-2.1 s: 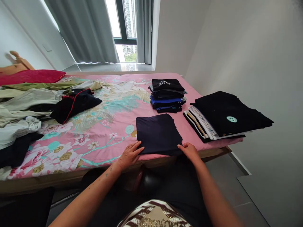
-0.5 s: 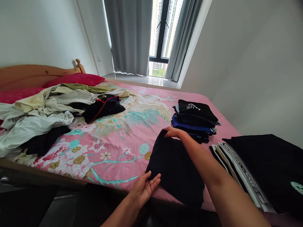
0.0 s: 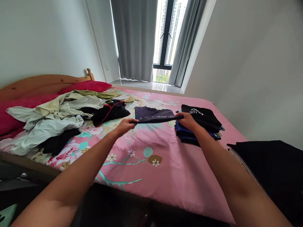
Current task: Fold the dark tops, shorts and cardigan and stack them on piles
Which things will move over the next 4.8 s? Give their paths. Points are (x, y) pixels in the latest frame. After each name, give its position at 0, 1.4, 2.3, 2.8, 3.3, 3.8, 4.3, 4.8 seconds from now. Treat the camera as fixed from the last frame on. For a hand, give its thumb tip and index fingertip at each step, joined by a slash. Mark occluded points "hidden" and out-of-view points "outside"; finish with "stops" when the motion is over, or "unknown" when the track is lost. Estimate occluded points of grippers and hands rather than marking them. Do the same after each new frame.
navy folded T-shirt: (154, 115) (151, 166) (151, 166) (154, 165) (154, 163) (154, 163) (152, 166) (152, 166)
left hand: (138, 125)/(139, 122) (140, 174)/(143, 163) (133, 155)/(134, 149) (134, 143)/(134, 143) (134, 141)/(135, 142) (135, 141)/(134, 142) (130, 141)/(132, 140) (143, 154)/(143, 146)
right hand: (177, 120)/(174, 118) (155, 175)/(155, 166) (175, 154)/(177, 150) (176, 147)/(177, 144) (176, 145)/(176, 146) (177, 146)/(178, 148) (180, 145)/(180, 145) (157, 157)/(160, 149)

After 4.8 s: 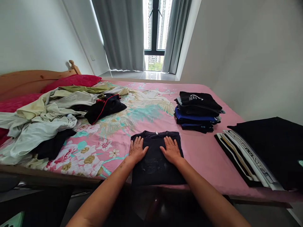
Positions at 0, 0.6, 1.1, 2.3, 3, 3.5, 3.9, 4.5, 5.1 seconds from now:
left hand: (146, 146)/(144, 138) (153, 159)/(150, 147) (153, 182)/(150, 165) (153, 177)/(151, 161) (153, 177)/(151, 161) (151, 176)/(150, 162) (151, 178)/(150, 163) (153, 166)/(149, 153) (147, 145)/(142, 137)
right hand: (160, 147)/(162, 139) (163, 146)/(168, 137) (130, 160)/(128, 152) unknown

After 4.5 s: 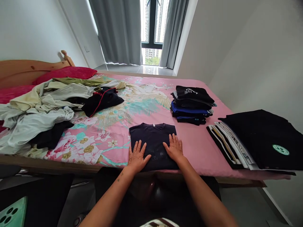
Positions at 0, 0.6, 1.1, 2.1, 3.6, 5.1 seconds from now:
navy folded T-shirt: (154, 146) (154, 146) (154, 146) (155, 146) (155, 157) (166, 151)
left hand: (149, 154)/(146, 142) (143, 136)/(139, 129) (132, 150)/(130, 145) (137, 164)/(135, 165) (131, 170)/(133, 167) unknown
right hand: (164, 142)/(169, 135) (164, 134)/(168, 128) (180, 143)/(183, 140) (178, 158)/(184, 166) (179, 175)/(174, 172) (194, 162)/(185, 155)

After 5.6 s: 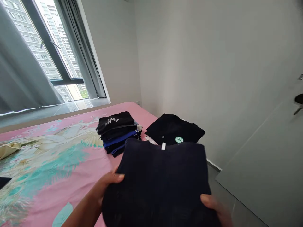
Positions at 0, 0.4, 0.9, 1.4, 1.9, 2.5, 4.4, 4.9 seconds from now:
navy folded T-shirt: (160, 184) (182, 121) (177, 131) (174, 131) (169, 159) stops
left hand: (123, 173)/(128, 163) (156, 106)/(157, 108) (157, 121)/(154, 124) (153, 127)/(150, 128) (92, 201)/(94, 198) outside outside unknown

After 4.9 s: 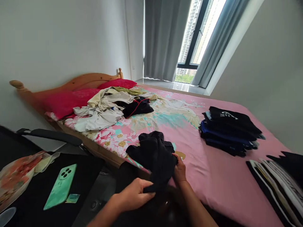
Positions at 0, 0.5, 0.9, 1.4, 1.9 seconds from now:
crumpled black garment: (153, 158) (169, 171) (169, 168) (163, 181) (221, 106)
left hand: (154, 194)/(155, 199) (158, 221)/(165, 220) (167, 181)/(167, 173) (156, 167)/(156, 161) unknown
right hand: (172, 160)/(171, 154) (203, 178)/(200, 173) (182, 166)/(178, 157) outside/(161, 208) (244, 140)/(245, 122)

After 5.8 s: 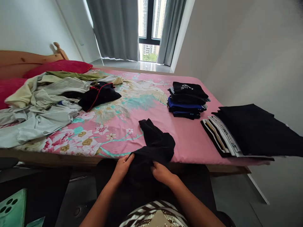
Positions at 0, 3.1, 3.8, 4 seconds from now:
crumpled black garment: (151, 151) (149, 151) (160, 152) (161, 150)
left hand: (135, 155)/(137, 158) (127, 142)/(131, 141) (158, 168)/(163, 154) (156, 166)/(160, 163)

